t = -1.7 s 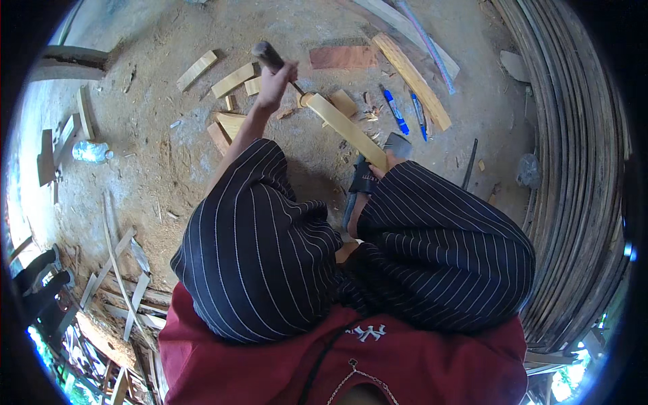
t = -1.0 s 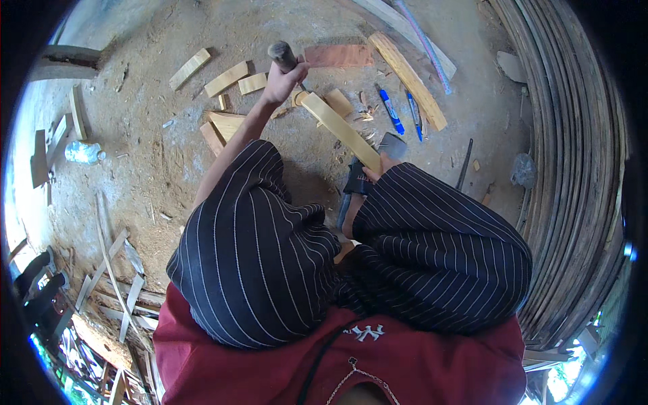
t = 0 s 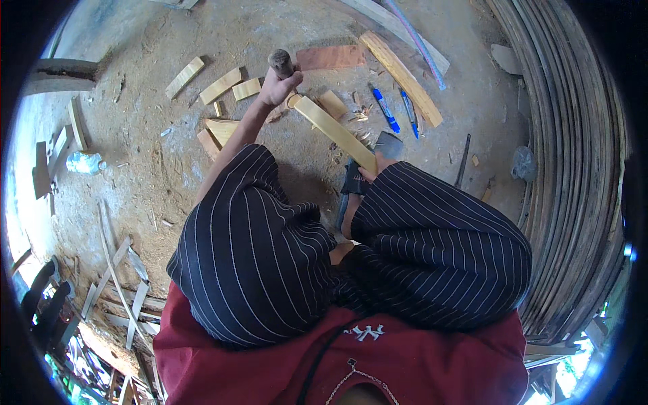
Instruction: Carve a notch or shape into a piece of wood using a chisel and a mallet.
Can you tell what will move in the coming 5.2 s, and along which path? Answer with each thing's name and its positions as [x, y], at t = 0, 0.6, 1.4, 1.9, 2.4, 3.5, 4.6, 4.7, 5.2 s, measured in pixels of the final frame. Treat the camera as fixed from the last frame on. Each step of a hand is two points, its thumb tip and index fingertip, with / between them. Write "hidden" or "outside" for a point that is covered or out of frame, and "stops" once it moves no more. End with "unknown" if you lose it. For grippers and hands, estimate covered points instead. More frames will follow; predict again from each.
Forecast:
chisel with dark wooden handle: [283, 70] [287, 71] [290, 70] [291, 76] [297, 69] [253, 75] [253, 79] [257, 77] [263, 80]
long pale wooden stick mallet: [337, 133] [388, 39] [366, 1] [321, 69] [343, 46] [355, 112] [331, 136] [335, 134] [337, 134]
left hand: [302, 78]/[298, 80] [303, 79]/[298, 80] [306, 77]/[302, 79] [306, 79]/[302, 79] [310, 80]/[306, 79] [269, 67]/[268, 73] [273, 72]/[270, 82] [275, 71]/[272, 81] [284, 77]/[280, 85]
right hand: [358, 170]/[374, 158] [417, 113]/[428, 95] [400, 117]/[408, 88] [379, 124]/[397, 97] [384, 129]/[401, 105] [394, 161]/[404, 142] [367, 170]/[380, 158] stops

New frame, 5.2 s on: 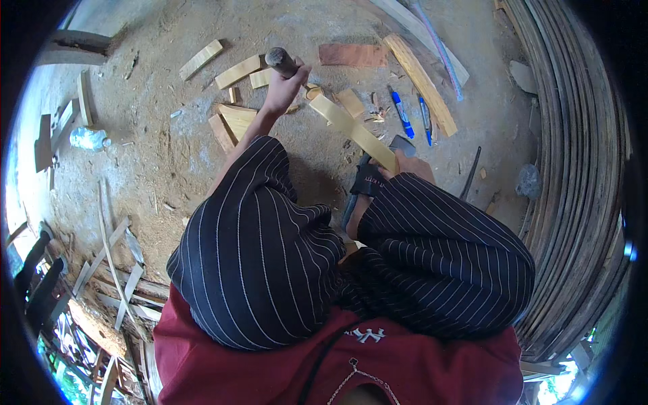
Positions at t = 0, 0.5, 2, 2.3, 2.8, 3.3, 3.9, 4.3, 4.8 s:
chisel with dark wooden handle: [288, 69] [284, 62] hidden [311, 77] [301, 68] [313, 75] [305, 73] stops
long pale wooden stick mallet: [355, 132] [352, 122] [351, 74] [356, 77] [357, 49] [371, 56] [373, 26] [410, 23] [353, 80]
left hand: [310, 68]/[305, 75] [306, 65]/[301, 71] [326, 77]/[326, 72] [325, 76]/[320, 76] [321, 73]/[315, 77] [325, 79]/[317, 80] [328, 82]/[324, 76] [324, 81]/[317, 83] [328, 76]/[323, 77]
right hand: [383, 171]/[398, 160] [383, 166]/[398, 155] [396, 132]/[416, 105] [394, 133]/[413, 105] [406, 129]/[430, 99] [401, 138]/[416, 103] [422, 132]/[437, 100] [419, 136]/[431, 101] [403, 135]/[419, 112]

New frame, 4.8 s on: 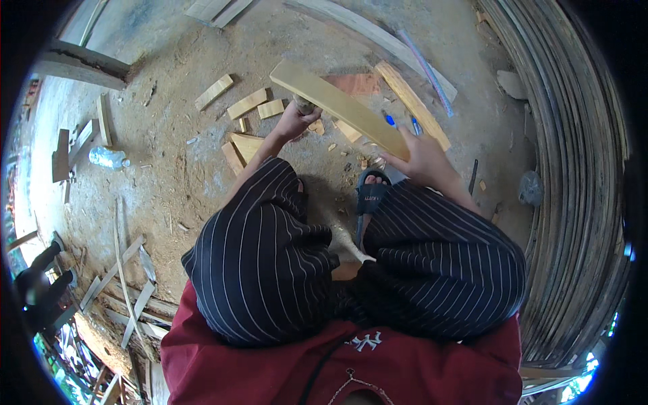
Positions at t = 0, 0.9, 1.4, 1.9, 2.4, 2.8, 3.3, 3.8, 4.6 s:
chisel with dark wooden handle: [305, 106] [314, 102] [308, 99] [295, 96] [305, 94] [260, 100] [281, 108] [292, 103] [294, 99]
long pale wooden stick mallet: [342, 107] [350, 110] [398, 76] [398, 110] [354, 151] stops
left hand: [323, 106]/[319, 107] [324, 107]/[321, 108] [320, 109]/[313, 112] [314, 102]/[310, 107] [319, 103]/[314, 109] [260, 87]/[264, 94] [297, 104]/[297, 110] [312, 106]/[308, 111] [315, 105]/[310, 108]
right hand: [389, 151]/[404, 130] [395, 153]/[407, 125] [402, 145]/[414, 121] [418, 161]/[431, 152] [381, 188]/[396, 176] [381, 192]/[396, 179] [379, 194]/[392, 183] [378, 195]/[394, 180] [379, 192]/[396, 178]

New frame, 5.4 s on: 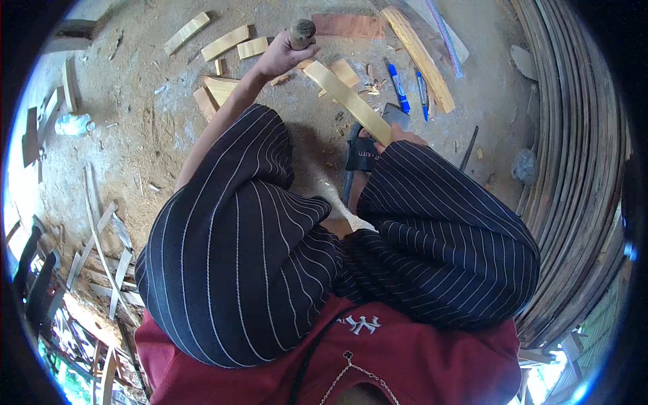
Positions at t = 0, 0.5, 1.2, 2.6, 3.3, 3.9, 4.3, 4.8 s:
chisel with dark wooden handle: [301, 38] [286, 30] [294, 45] [288, 40] [288, 38] [287, 38] [287, 37] [279, 37]
long pale wooden stick mallet: [350, 101] [385, 53] [335, 39] [337, 15] outside [339, 12] [425, 5] [386, 61]
left hand: [317, 48]/[311, 50] [306, 38]/[302, 45] [312, 43]/[312, 43] [308, 47]/[307, 43] [310, 46]/[307, 44] [308, 45]/[300, 46] [309, 46]/[302, 47] [301, 33]/[293, 41]
right hand: [379, 145]/[393, 138] [423, 107]/[433, 96] [398, 92]/[414, 67] [397, 107]/[418, 68] [403, 105]/[427, 61] [393, 104]/[412, 68] [414, 94]/[423, 58] [408, 114]/[420, 103]

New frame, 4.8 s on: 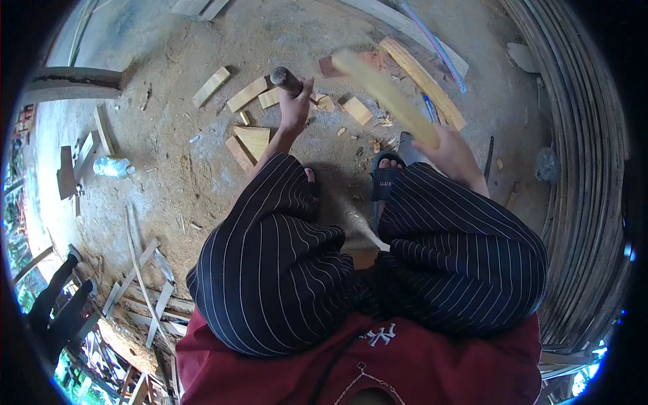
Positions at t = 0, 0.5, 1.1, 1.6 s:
chisel with dark wooden handle: [294, 87] [285, 87] [252, 101] [305, 80]
long pale wooden stick mallet: [389, 96] [363, 129] stops
left hand: [313, 82]/[307, 90] [301, 78]/[299, 84] [237, 89]/[244, 97] [319, 80]/[314, 89]
right hand: [415, 142]/[426, 129] [395, 167]/[407, 158] stops

